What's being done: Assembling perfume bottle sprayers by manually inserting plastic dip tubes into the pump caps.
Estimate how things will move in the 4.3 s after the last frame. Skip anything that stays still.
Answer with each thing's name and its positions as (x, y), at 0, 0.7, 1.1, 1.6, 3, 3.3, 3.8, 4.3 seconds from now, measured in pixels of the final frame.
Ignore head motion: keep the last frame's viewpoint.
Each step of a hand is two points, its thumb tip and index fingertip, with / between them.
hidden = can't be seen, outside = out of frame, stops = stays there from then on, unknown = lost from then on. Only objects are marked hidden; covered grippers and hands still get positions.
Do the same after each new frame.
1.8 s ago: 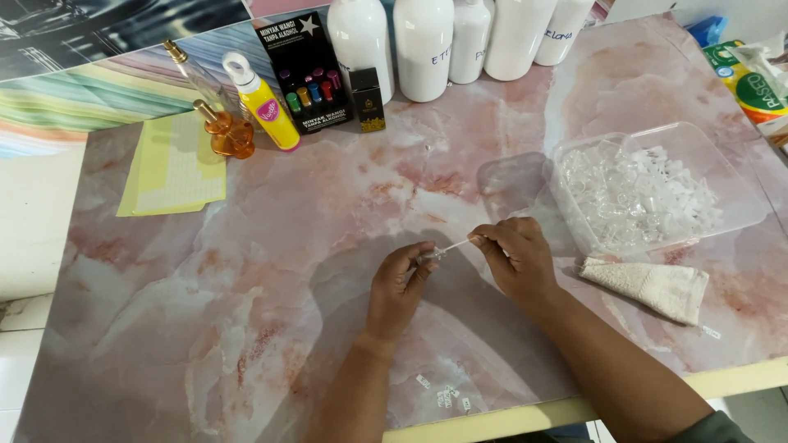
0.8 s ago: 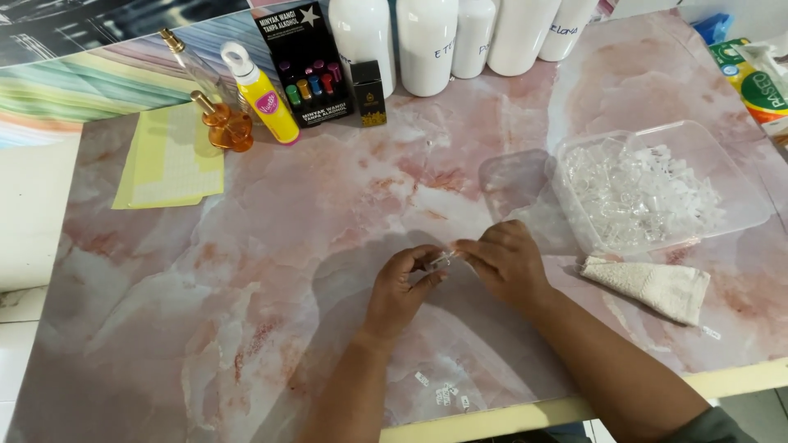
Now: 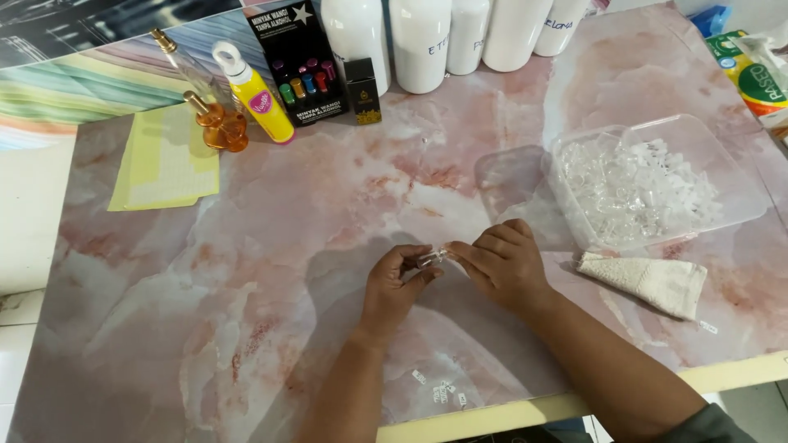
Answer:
left hand: (445, 270)/(434, 250) (437, 260)/(425, 243) (443, 268)/(440, 250) (432, 257)/(424, 238) (443, 266)/(436, 247) (439, 263)/(432, 245) (438, 260)/(444, 252) (433, 254)/(432, 239)
right hand: (454, 250)/(448, 243) (461, 226)/(457, 237) (457, 254)/(455, 249) (463, 229)/(456, 240) (455, 249)/(455, 243) (456, 240)/(451, 247) (458, 247)/(458, 242) (475, 217)/(469, 224)

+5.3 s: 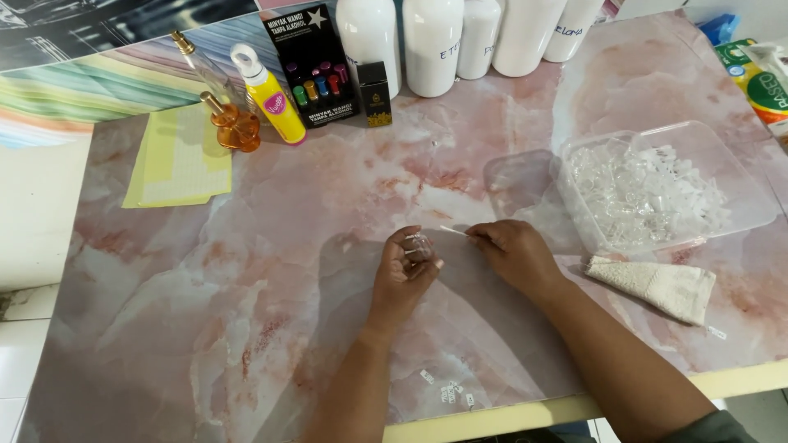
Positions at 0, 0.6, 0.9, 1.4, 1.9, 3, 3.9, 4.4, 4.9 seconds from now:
small clear glass vial: (416, 249) (433, 253) (433, 254) (434, 260) (450, 260) (461, 265) stops
folded white cloth: (659, 288) (659, 288) (659, 288) (687, 287) (502, 282) (486, 290) (484, 294) (478, 301) (476, 298)
left hand: (440, 264)/(417, 229) (441, 269)/(427, 229) (437, 267)/(432, 232) (443, 271)/(437, 242) (454, 275)/(447, 244) (464, 275)/(454, 248) (464, 278)/(455, 249) (462, 277)/(455, 246) (455, 265)/(445, 241)
right hand: (475, 234)/(469, 229) (474, 245)/(475, 239) (470, 249)/(470, 242) (630, 290)/(615, 300) (499, 238)/(503, 231) (464, 244)/(468, 244) (460, 255)/(470, 254) (468, 248)/(454, 266) (448, 271)/(454, 241)

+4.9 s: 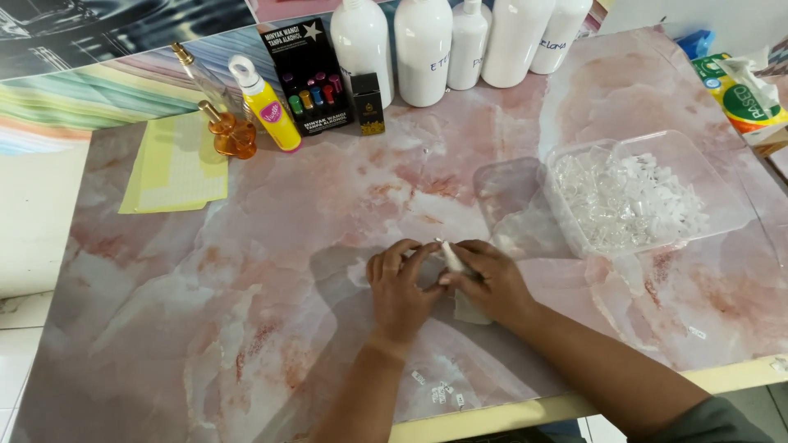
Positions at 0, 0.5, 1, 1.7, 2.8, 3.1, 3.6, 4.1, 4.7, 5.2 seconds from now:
folded white cloth: (467, 299) (466, 309) (471, 307) (470, 303) (447, 265) (461, 278) (482, 298) (476, 311) (492, 304) (489, 307)
left hand: (448, 268)/(437, 244) (455, 284)/(446, 251) (454, 277)/(448, 252) (450, 272)/(442, 243) (438, 261)/(441, 245) (447, 273)/(440, 241) (458, 281)/(428, 232) (459, 278)/(454, 260) stops
right hand: (441, 274)/(447, 244) (458, 258)/(442, 267) (449, 259)/(447, 269) (454, 258)/(447, 267) (455, 270)/(443, 250) (457, 265)/(450, 253) (461, 266)/(453, 259) (463, 257)/(450, 265) (462, 264)/(457, 270) (460, 265)/(452, 272)

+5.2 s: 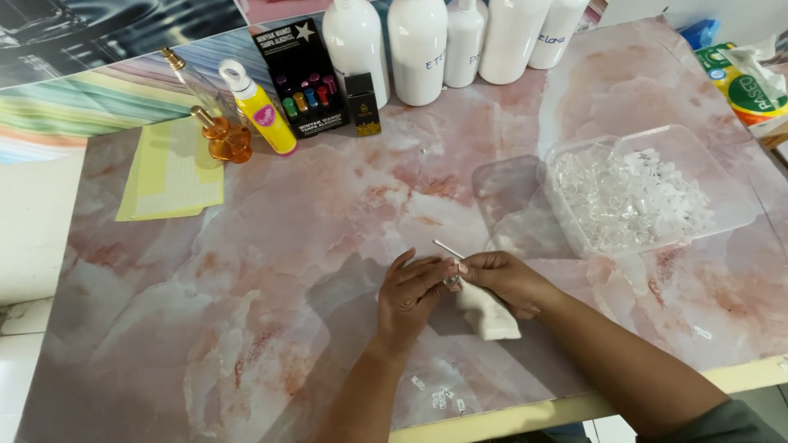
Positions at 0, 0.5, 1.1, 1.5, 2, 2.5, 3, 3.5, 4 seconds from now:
small clear glass vial: (452, 281) (447, 275) (434, 262) (429, 263) (433, 266) (433, 264) (426, 262) stops
folded white cloth: (486, 311) (477, 312) (507, 304) (567, 275) (534, 264) stops
clear plastic tub of parts: (645, 192) (645, 192) (645, 192) (645, 192) (645, 192) (645, 192) (645, 192) (645, 192) (605, 191)
left hand: (454, 280)/(455, 267) (451, 279)/(447, 260) (443, 269)/(437, 252) (430, 274)/(424, 241) (437, 278)/(423, 234) (438, 280)/(425, 234) (426, 270)/(392, 231) (641, 284)/(648, 238) (579, 264)/(601, 242)
right hand: (457, 267)/(450, 274) (452, 265)/(448, 277) (482, 258)/(477, 261) (482, 257)/(477, 229) (449, 273)/(437, 237) (447, 272)/(433, 236) (450, 290)/(445, 225) (642, 172)/(655, 143) (586, 184)/(597, 164)

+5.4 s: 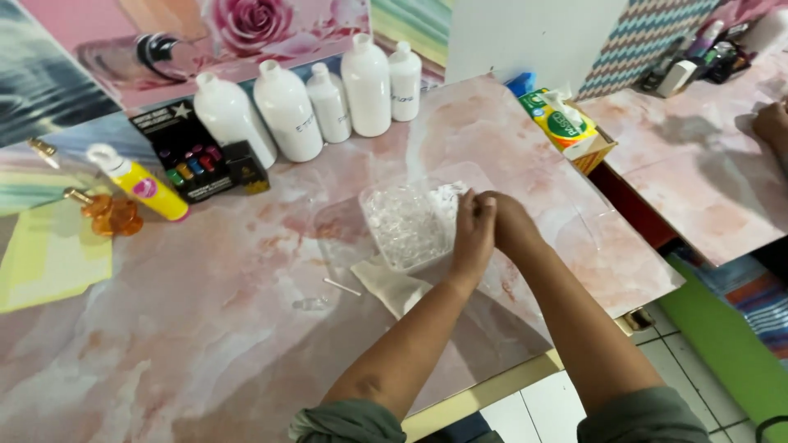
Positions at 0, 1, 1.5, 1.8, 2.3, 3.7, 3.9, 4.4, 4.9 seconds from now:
small clear glass vial: (320, 303) (317, 306) (315, 311) (306, 309) (312, 311) (313, 295) (312, 296) (305, 304) (200, 304)
small white vial cap: hidden (317, 292) (314, 303) (315, 297) (315, 300) (317, 286) (315, 289) (303, 296) (198, 297)
left hand: (494, 195)/(471, 188) (327, 317)/(320, 300) (322, 319)/(318, 305) (311, 315)/(310, 296) (317, 314)/(316, 298) (306, 302)/(309, 287) (307, 301)/(307, 289) (300, 311)/(295, 291) (190, 327)/(180, 296)
right hand: (475, 205)/(477, 180) (323, 290)/(329, 282) (318, 302)/(321, 295) (325, 300)/(319, 285) (332, 299)/(316, 295) (318, 303)/(316, 283) (316, 304)/(313, 284) (316, 303)/(308, 288) (210, 306)/(203, 290)

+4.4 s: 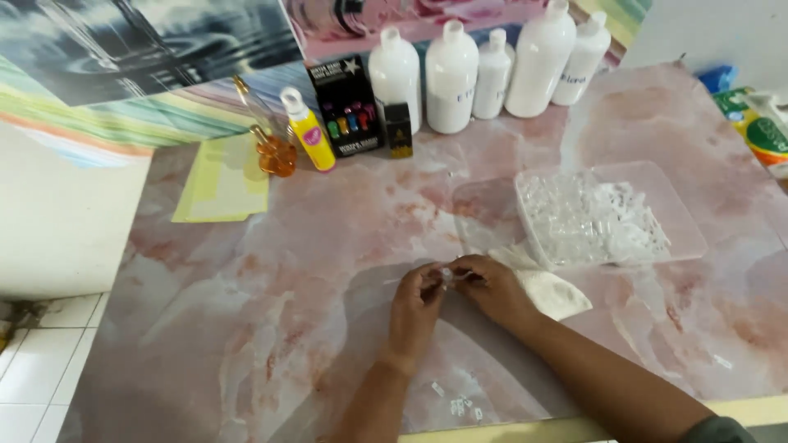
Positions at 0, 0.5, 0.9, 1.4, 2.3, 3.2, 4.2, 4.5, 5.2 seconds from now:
small clear glass vial: (446, 281) (346, 257) (335, 254) stops
small white vial cap: (446, 272) (346, 250) (333, 247) stops
left hand: (443, 286)/(439, 266) (339, 276)/(333, 246) (335, 272)/(324, 244) (354, 273)/(343, 257) (448, 264)/(462, 250) (600, 231)/(610, 192) (450, 277)/(439, 259) (445, 275)/(442, 256) (451, 275)/(452, 257)
right hand: (454, 282)/(449, 266) (352, 261)/(349, 244) (338, 262)/(332, 239) (366, 279)/(352, 254) (465, 303)/(457, 270) (603, 227)/(601, 212) (479, 265)/(481, 261) (483, 263)/(479, 254) (481, 270)/(474, 262)

